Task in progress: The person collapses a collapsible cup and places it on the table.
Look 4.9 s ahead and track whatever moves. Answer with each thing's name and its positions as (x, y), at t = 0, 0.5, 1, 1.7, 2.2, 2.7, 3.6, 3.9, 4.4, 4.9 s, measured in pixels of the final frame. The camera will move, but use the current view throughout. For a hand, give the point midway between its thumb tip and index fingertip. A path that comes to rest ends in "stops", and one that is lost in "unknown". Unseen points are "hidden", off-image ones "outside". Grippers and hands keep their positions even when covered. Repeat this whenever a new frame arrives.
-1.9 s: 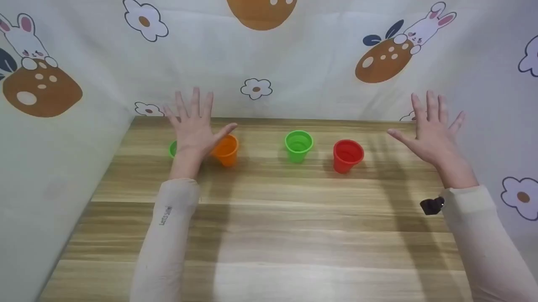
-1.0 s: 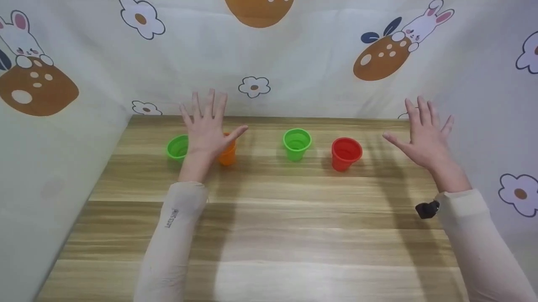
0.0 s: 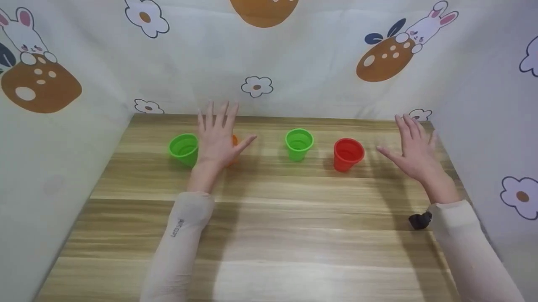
red collapsible cup: (348, 154) (348, 154) (348, 154) (348, 154) (346, 154) (346, 154) (343, 155) (339, 156) (324, 162) (317, 167)
left hand: (243, 120) (254, 129) (272, 138) (275, 143) (277, 146) (278, 147) (287, 150) (293, 152) (305, 157) (308, 158)
right hand: (384, 133) (370, 144) (359, 155) (354, 162) (354, 164) (354, 163) (352, 160) (349, 159) (334, 159) (326, 160)

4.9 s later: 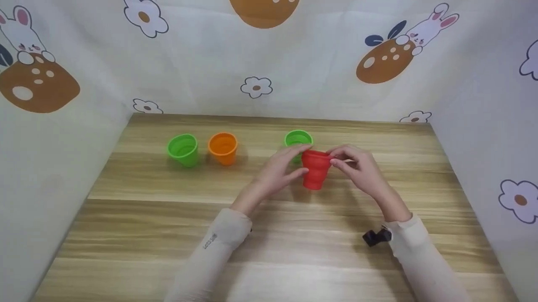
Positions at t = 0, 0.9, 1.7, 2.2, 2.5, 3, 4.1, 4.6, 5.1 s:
red collapsible cup: (316, 169) (311, 172) (313, 169) (307, 164) stops
left hand: (307, 160) (304, 166) (302, 164) (297, 158) (296, 157) (300, 161) (299, 166) (298, 164) (293, 161)
right hand: (325, 162) (319, 167) (319, 165) (316, 165) (314, 168) (316, 167) stops

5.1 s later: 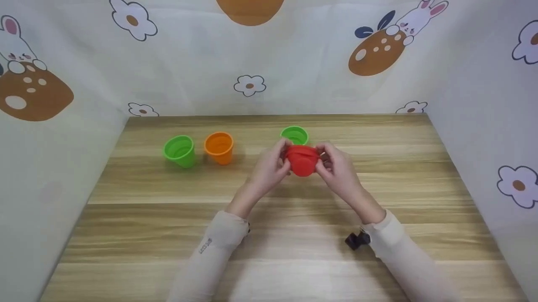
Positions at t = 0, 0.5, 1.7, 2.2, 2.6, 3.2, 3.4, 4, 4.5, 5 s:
red collapsible cup: (303, 159) (302, 161) (297, 161) (297, 163) (297, 163) (295, 164) (296, 166) (296, 171) stops
left hand: (289, 157) (286, 158) (282, 162) (283, 163) (283, 164) (282, 165) (283, 166) (288, 173) stops
right hand: (313, 158) (311, 159) (305, 158) (305, 160) (305, 161) (303, 162) (303, 163) (299, 171) stops

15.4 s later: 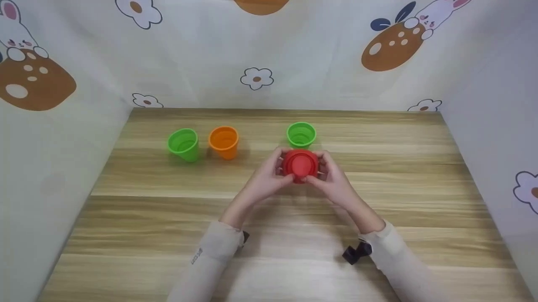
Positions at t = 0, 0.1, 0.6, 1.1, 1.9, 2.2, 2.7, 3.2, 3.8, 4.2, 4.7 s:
red collapsible cup: (300, 165) (303, 161) (300, 161) (300, 163) (303, 162) (305, 158) (303, 158) (302, 159) (304, 159) (304, 160) (308, 158)
right hand: (302, 169) (304, 167) (305, 163) (305, 163) (306, 163) (309, 159) (309, 161) (306, 162) (308, 163) (309, 161) (315, 160)

